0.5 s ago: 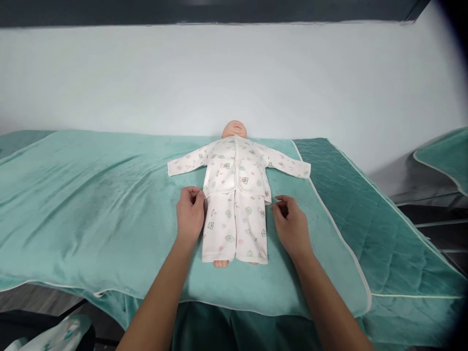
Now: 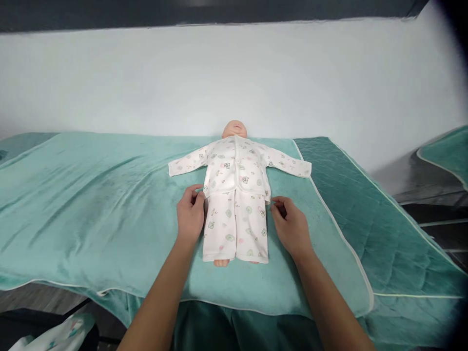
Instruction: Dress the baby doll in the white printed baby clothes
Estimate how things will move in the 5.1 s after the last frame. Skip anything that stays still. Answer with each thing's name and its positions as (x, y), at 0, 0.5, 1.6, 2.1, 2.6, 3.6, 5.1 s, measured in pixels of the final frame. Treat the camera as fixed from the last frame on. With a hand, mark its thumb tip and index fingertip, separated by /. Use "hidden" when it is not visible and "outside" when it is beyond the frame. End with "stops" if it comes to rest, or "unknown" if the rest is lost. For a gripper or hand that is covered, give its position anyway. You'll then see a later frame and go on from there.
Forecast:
bundle of white baby clothes with teal print: (64, 334) (64, 334) outside (107, 300) (184, 224) (353, 231) (353, 231)
left hand: (202, 193)/(205, 189) (205, 195)/(210, 191) outside unknown
right hand: (273, 206)/(272, 200) (273, 206)/(271, 201) (278, 231)/(277, 224) (281, 234)/(280, 227) outside/(183, 232) (309, 213)/(318, 189) (238, 141)/(234, 137)

